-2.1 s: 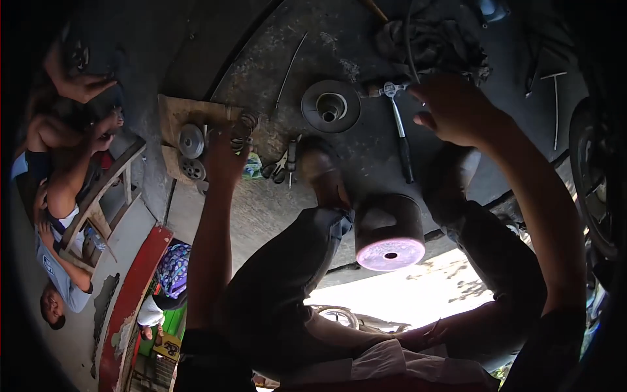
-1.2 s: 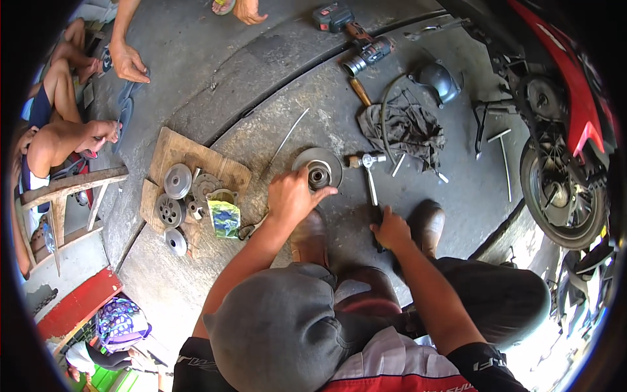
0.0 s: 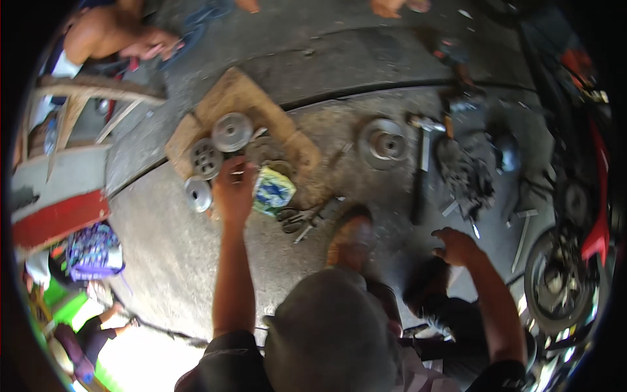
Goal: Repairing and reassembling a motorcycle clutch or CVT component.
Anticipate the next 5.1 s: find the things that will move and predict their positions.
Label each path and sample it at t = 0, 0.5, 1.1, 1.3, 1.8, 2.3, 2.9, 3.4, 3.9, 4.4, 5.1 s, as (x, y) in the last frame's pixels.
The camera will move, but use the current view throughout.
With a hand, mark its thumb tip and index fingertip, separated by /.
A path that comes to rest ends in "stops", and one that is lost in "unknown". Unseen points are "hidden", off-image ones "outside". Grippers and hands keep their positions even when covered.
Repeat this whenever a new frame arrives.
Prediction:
round clutch backing plate: (265, 153) (265, 153) (263, 149) (263, 147) (262, 144) (297, 143) (439, 168) (460, 142) (440, 144) (427, 176) (418, 209)
light grey rag: hidden hidden hidden hidden hidden hidden hidden (565, 77) (566, 114) (452, 164) (435, 229)
left hand: (251, 164)/(244, 159) outside/(248, 379) (266, 388)/(269, 355) (253, 190)/(258, 190) (277, 151)/(234, 139) (276, 141)/(282, 109) (432, 138)/(442, 150) (446, 111)/(461, 139) (426, 111)/(455, 138) (442, 157)/(450, 165) (413, 186)/(429, 191)
right hand: (438, 249)/(440, 230) (549, 335)/(549, 326) outside outside/(505, 386) (498, 305)/(504, 287) (470, 214)/(478, 207) (543, 134)/(543, 130) (557, 85)/(561, 78) (566, 128)/(573, 130) (442, 209)/(456, 172) (446, 220)/(435, 217)

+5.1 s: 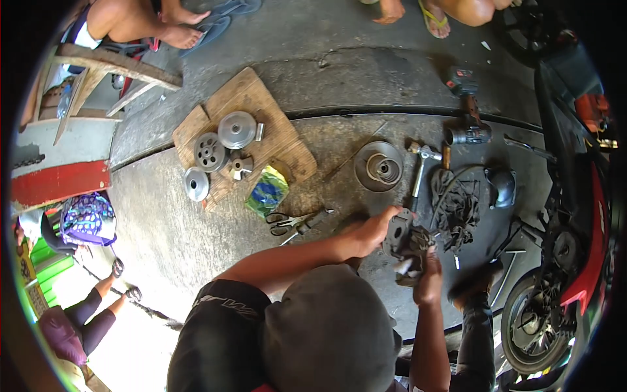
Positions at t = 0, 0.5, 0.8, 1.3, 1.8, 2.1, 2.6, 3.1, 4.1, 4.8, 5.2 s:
round clutch backing plate: (402, 233) (375, 232) (379, 233) (374, 231) outside (552, 86) (514, 269) (467, 234) (434, 255) (448, 263) (437, 276)
light grey rag: (415, 255) (418, 230) (415, 209) stops
plastic tray of sockets and parts: hidden hidden hidden hidden (414, 368) (404, 362) (408, 355) (444, 268) (466, 239) (496, 255) (496, 255)
curved clutch shoe: hidden hidden hidden hidden hidden hidden hidden hidden hidden (477, 275) (464, 281)
left hand: (400, 210)/(416, 218) (362, 221)/(364, 222) (358, 218)/(363, 226) (368, 222)/(376, 219) (480, 68)/(466, 53) (565, 118)/(531, 70) (537, 261)/(530, 240) (480, 227)/(475, 224) (439, 250)/(439, 240) (456, 262)/(455, 248) (443, 272)/(443, 265)
right hand: (428, 247)/(417, 243) (420, 221)/(416, 222) (396, 239)/(397, 229) (469, 332)/(475, 320) (415, 375)/(407, 374) (385, 358)/(381, 351) (353, 354)/(350, 352) (432, 310)/(430, 306) (481, 277)/(486, 275) (474, 282)/(479, 270) (461, 290)/(470, 279)

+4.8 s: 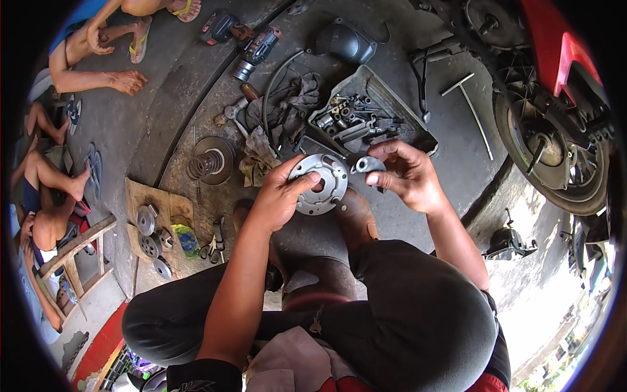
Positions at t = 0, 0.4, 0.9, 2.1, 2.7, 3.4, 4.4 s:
round clutch backing plate: (317, 184) (323, 205) (326, 219) (323, 181) (322, 185) (310, 159) (328, 161)
curved clutch shoe: (369, 165) (351, 188) (320, 180) (287, 161) (280, 158) hidden (275, 171)
curved clutch shoe: hidden hidden (387, 133) (366, 182) (356, 200) (344, 130) (356, 120)
curved clutch shoe: hidden hidden hidden hidden hidden (398, 168) (347, 202)
left hand: (319, 178)/(319, 162) (323, 197)/(326, 188) (324, 216)/(327, 198) (299, 153)/(315, 157) (303, 158)/(314, 163) (273, 151)/(299, 143) (289, 159)/(316, 147)
right hand: (370, 177)/(370, 157) (360, 200)/(359, 179) (389, 147)/(384, 133) (363, 192)/(368, 185) (376, 177)/(378, 170) (397, 181)/(400, 167) (346, 193)/(353, 189)

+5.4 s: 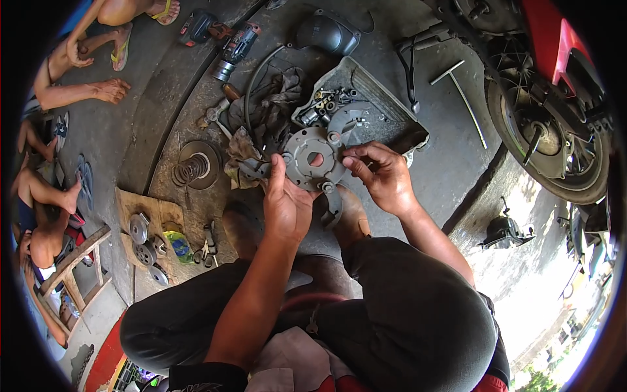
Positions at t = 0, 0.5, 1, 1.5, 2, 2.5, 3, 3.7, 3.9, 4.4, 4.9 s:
round clutch backing plate: (315, 159) (316, 169) (307, 168) (324, 177) (327, 188) (333, 195) (318, 197) (311, 195) (310, 194) (310, 189) (310, 183)
curved clutch shoe: (255, 169) (261, 173) (253, 170) (277, 161) (296, 165) (304, 170) (285, 170) (276, 167) (274, 166) (272, 163) (270, 161)
curved clutch shoe: (346, 116) (347, 137) (341, 132) hidden hidden hidden (356, 195) (351, 193) (350, 192) (350, 182) (351, 171)
curved clutch shoe: (332, 207) (330, 214) (317, 211) (319, 222) (334, 228) (338, 230) (320, 228) (316, 227) (315, 226) (317, 219) (318, 212)
left hand: (270, 156)/(300, 142) (277, 164)/(304, 152) (268, 162)/(294, 152) (299, 159)/(306, 154) (319, 171)/(320, 164) (325, 175)/(326, 174) (303, 181)/(307, 176) (295, 176)/(300, 172) (292, 175)/(298, 171) unknown
right hand: (348, 164)/(346, 155) (343, 168)/(345, 168) (388, 124)/(393, 121) (348, 167)/(342, 156) (342, 186)/(344, 170) (343, 186)/(348, 176) (356, 130)/(348, 116) (377, 101)/(378, 90) (382, 107)/(382, 100) (343, 129)/(333, 120) (350, 141)/(352, 133)

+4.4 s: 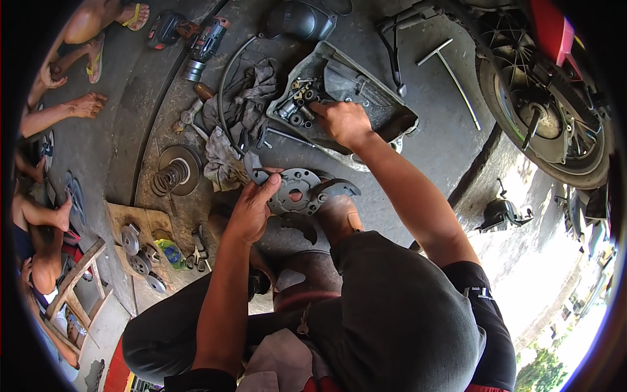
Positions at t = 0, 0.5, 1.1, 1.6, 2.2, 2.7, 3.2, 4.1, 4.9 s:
round clutch backing plate: (292, 187) (292, 181) (301, 129) (283, 133) (243, 191) (91, 338) hidden (81, 238) (77, 259)
curved clutch shoe: (250, 163) (248, 161) (255, 139) (207, 146) (136, 226) (89, 321) (57, 334) (77, 260) (78, 295)
curved clutch shoe: (335, 176) (335, 165) (354, 117) (324, 72) (276, 74) hidden hidden (65, 218) (58, 247)
curved clutch shoe: (302, 218) (303, 211) (316, 178) (334, 181) (291, 269) (153, 366) (84, 350) (93, 279) (84, 310)
right hand: (325, 119)/(314, 109) (331, 132)/(333, 124) (309, 187)/(304, 175) (349, 221)/(355, 183) (314, 267)/(204, 151) unknown

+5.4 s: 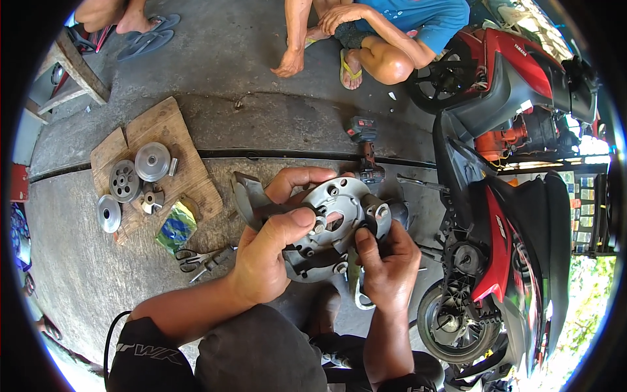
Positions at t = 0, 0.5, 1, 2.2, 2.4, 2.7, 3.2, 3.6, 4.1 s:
round clutch backing plate: (333, 220) (328, 213) (318, 227) (300, 266) (286, 259) (299, 262) (262, 254) (246, 236) (246, 236)
light grey rag: (317, 244) (317, 244) (317, 244) (317, 244) (317, 244) (317, 244) (317, 244) (317, 244) (372, 237)
curved clutch shoe: (251, 200) (244, 193) (277, 178) hidden hidden hidden hidden hidden hidden
curved clutch shoe: (379, 220) (375, 215) (359, 226) hidden hidden hidden hidden hidden hidden
clutch bell with holes: (124, 180) (124, 180) (124, 180) (124, 180) (124, 180) (123, 177) (108, 176) (174, 211) (309, 210)
left hand: (302, 216)/(330, 175) (282, 204)/(327, 165) (294, 184)/(315, 185) (298, 226)/(319, 238) (276, 218)/(296, 235) (146, 187)/(124, 163) (119, 191)/(96, 153) (138, 215)/(164, 188) (281, 176)/(320, 186)
right hand: (358, 231)/(364, 227) (308, 285)/(387, 202) (288, 271)/(375, 211) (301, 297)/(304, 234) (284, 288)/(292, 229) (284, 292)/(309, 233) (252, 276)/(274, 232) (269, 254)/(285, 231) (374, 248)/(384, 236)

